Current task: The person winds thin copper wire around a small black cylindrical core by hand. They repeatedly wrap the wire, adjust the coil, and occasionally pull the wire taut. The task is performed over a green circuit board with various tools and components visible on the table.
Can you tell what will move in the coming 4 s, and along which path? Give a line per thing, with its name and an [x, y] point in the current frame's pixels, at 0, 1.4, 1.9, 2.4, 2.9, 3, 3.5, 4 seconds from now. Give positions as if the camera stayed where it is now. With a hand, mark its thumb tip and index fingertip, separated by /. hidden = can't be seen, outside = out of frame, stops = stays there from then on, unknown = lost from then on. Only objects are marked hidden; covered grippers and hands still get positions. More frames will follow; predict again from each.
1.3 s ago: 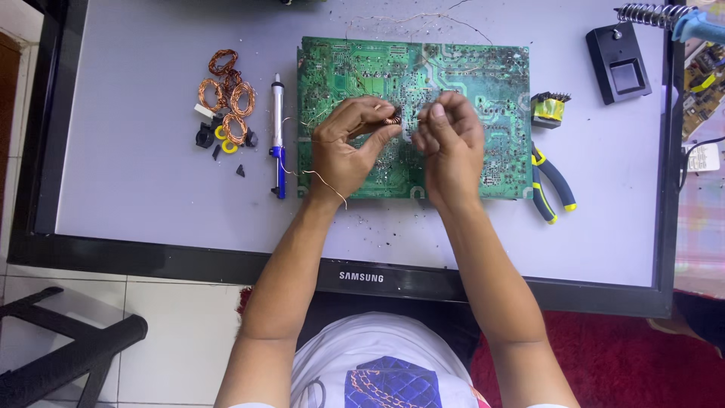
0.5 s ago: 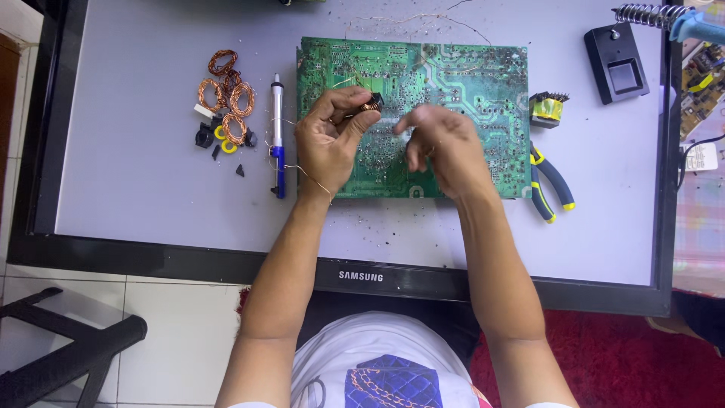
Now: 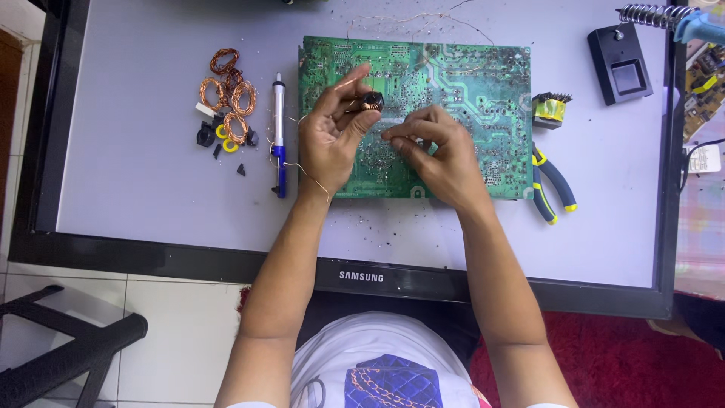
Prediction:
small black core with copper coil: [373, 102] [380, 107] [389, 113] [379, 105] [382, 104] [388, 108] stops
thin copper wire: [383, 129] [386, 129] [396, 123] [385, 129] [384, 123] [387, 121] [402, 111] [412, 112]
left hand: [378, 115]/[362, 71] [386, 116]/[381, 91] [395, 122]/[391, 97] [386, 113]/[382, 89] [385, 112]/[380, 90] [394, 115]/[390, 96] [388, 115]/[385, 92] [388, 115]/[384, 94]
right hand: [392, 141]/[383, 133] [386, 150]/[386, 141] [391, 127]/[392, 124] [378, 136]/[383, 149] [385, 131]/[383, 140] [387, 125]/[383, 134] [409, 111]/[412, 93] [418, 127]/[409, 124]

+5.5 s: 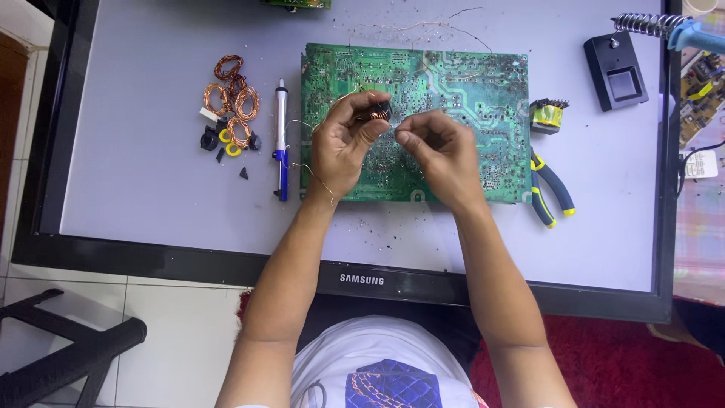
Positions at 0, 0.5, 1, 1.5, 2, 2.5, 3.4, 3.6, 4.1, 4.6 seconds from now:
small black core with copper coil: [381, 111] [393, 121] [386, 114] [381, 109] [378, 105] [388, 110] [370, 103] [360, 98] [378, 109] [391, 120]
thin copper wire: [393, 127] [398, 126] [392, 128] [383, 137] [380, 129] [402, 110] [388, 126] [384, 128] [396, 126] [394, 127]
left hand: [387, 122]/[384, 96] [398, 128]/[394, 110] [392, 120]/[388, 104] [385, 116]/[379, 104] [379, 110]/[376, 98] [393, 119]/[382, 100] [367, 111]/[373, 83] [357, 107]/[366, 87] [383, 120]/[382, 93] [394, 130]/[398, 105]
right hand: [395, 133]/[398, 128] [391, 131]/[397, 128] [383, 138]/[382, 139] [375, 153]/[380, 133] [382, 138]/[380, 133] [416, 113]/[403, 101] [396, 146]/[408, 166] [390, 146]/[391, 113] [406, 130]/[405, 124] [397, 131]/[400, 123]

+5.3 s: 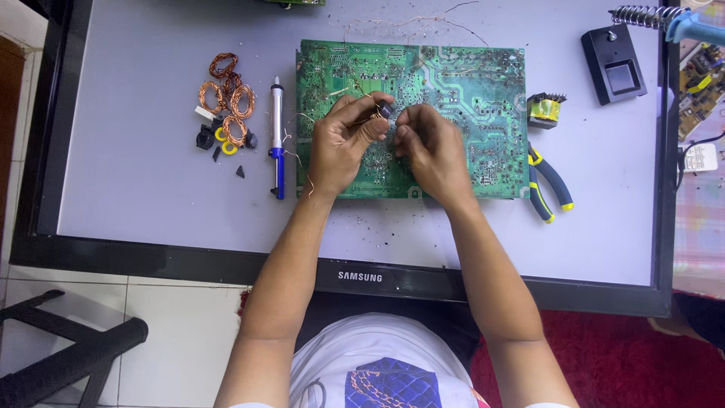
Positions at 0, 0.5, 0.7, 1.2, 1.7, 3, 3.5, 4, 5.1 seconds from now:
small black core with copper coil: [384, 110] [386, 111] [360, 95] [384, 109] [382, 108] [363, 96] [370, 103] [378, 121] [376, 127]
thin copper wire: [392, 122] [392, 120] [383, 115] [395, 117] [409, 116] [392, 125] [393, 111] [402, 124] [389, 135]
left hand: [387, 120]/[387, 96] [389, 120]/[388, 94] [366, 109]/[362, 84] [392, 122]/[387, 96] [385, 117]/[383, 90] [363, 103]/[366, 83] [377, 114]/[379, 87] [390, 140]/[389, 107] [391, 141]/[378, 117]
right hand: [399, 129]/[395, 125] [387, 129]/[400, 113] [392, 130]/[397, 127] [388, 119]/[398, 114] [430, 125]/[413, 130] [445, 102]/[396, 138] [406, 113]/[398, 111] [412, 123]/[406, 119] [385, 139]/[386, 134]

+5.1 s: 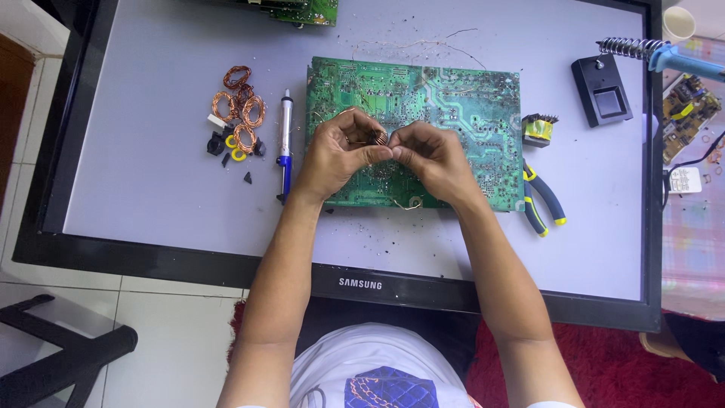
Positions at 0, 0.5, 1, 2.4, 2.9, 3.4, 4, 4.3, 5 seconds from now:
small black core with copper coil: [381, 139] [381, 136] [386, 136] [365, 117] [389, 129] [390, 130] [387, 132] [387, 132] [361, 114]
thin copper wire: [392, 147] [396, 177] [408, 181] [381, 141] [400, 129] [405, 132] [400, 130] [417, 123] [381, 127]
left hand: [394, 152]/[382, 130] [397, 149]/[386, 128] [399, 149]/[389, 130] [368, 115]/[369, 109] [397, 133]/[396, 125] [398, 136]/[396, 124] [393, 139]/[392, 125] [390, 137]/[395, 133] [358, 114]/[363, 104]
right hand: [388, 151]/[389, 146] [385, 144]/[392, 132] [385, 146]/[394, 137] [390, 159]/[389, 156] [386, 137]/[407, 120] [417, 122]/[412, 134] [411, 130]/[399, 132] [477, 94]/[461, 90] [446, 105]/[411, 89]

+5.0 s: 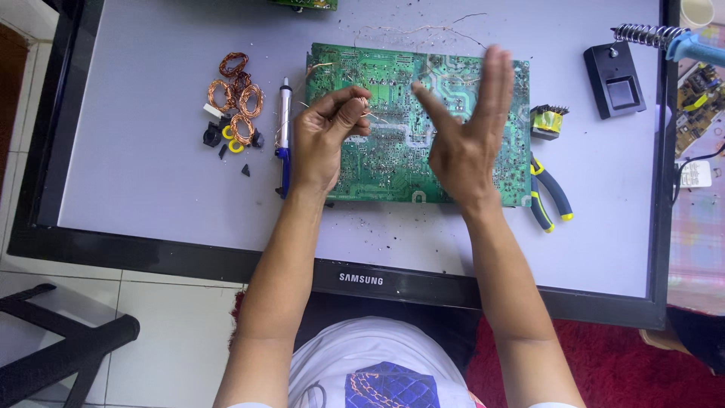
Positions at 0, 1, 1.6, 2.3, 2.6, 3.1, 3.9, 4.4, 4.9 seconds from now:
small black core with copper coil: [362, 104] [362, 102] [375, 103] [396, 116] [379, 108] [376, 106] [350, 96] [387, 116] [386, 112]
thin copper wire: [383, 119] [384, 122] [394, 118] [403, 128] [394, 126] [381, 132] [378, 121] [396, 126] [397, 125]
left hand: [359, 105]/[365, 94] [358, 106]/[363, 89] [378, 113]/[377, 85] [400, 126]/[403, 105] [379, 112]/[381, 91] [378, 114]/[378, 85] [340, 95]/[349, 77] [385, 115]/[393, 101] [385, 113]/[393, 92]
right hand: [452, 96]/[415, 78] [453, 92]/[448, 74] [405, 122]/[404, 123] [402, 127]/[413, 134] [400, 125]/[408, 128] [392, 136]/[392, 140] [394, 127]/[396, 129] [393, 130]/[401, 126] [396, 129]/[416, 118]

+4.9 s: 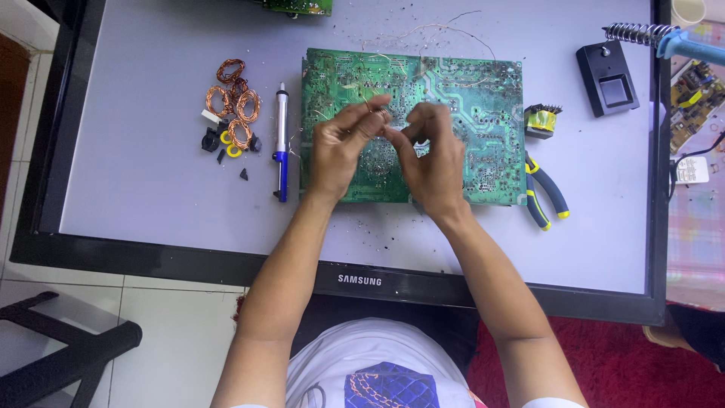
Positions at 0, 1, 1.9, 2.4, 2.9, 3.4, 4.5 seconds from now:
small black core with copper coil: [379, 114] [386, 138] [340, 102] [325, 95] [341, 96] [361, 105] [380, 113]
thin copper wire: [391, 127] [413, 124] [381, 131] [405, 108] [376, 109] [379, 114] [388, 126]
left hand: [379, 116]/[386, 95] [385, 135]/[396, 127] [331, 98]/[340, 86] [318, 94]/[323, 81] [337, 99]/[337, 80] [359, 107]/[360, 85] [383, 118]/[381, 99]
right hand: [390, 131]/[410, 120] [447, 98]/[426, 106] [457, 106]/[428, 176] [574, 67]/[543, 125] [472, 111]/[446, 101] [390, 122]/[389, 96] [395, 129]/[392, 131]

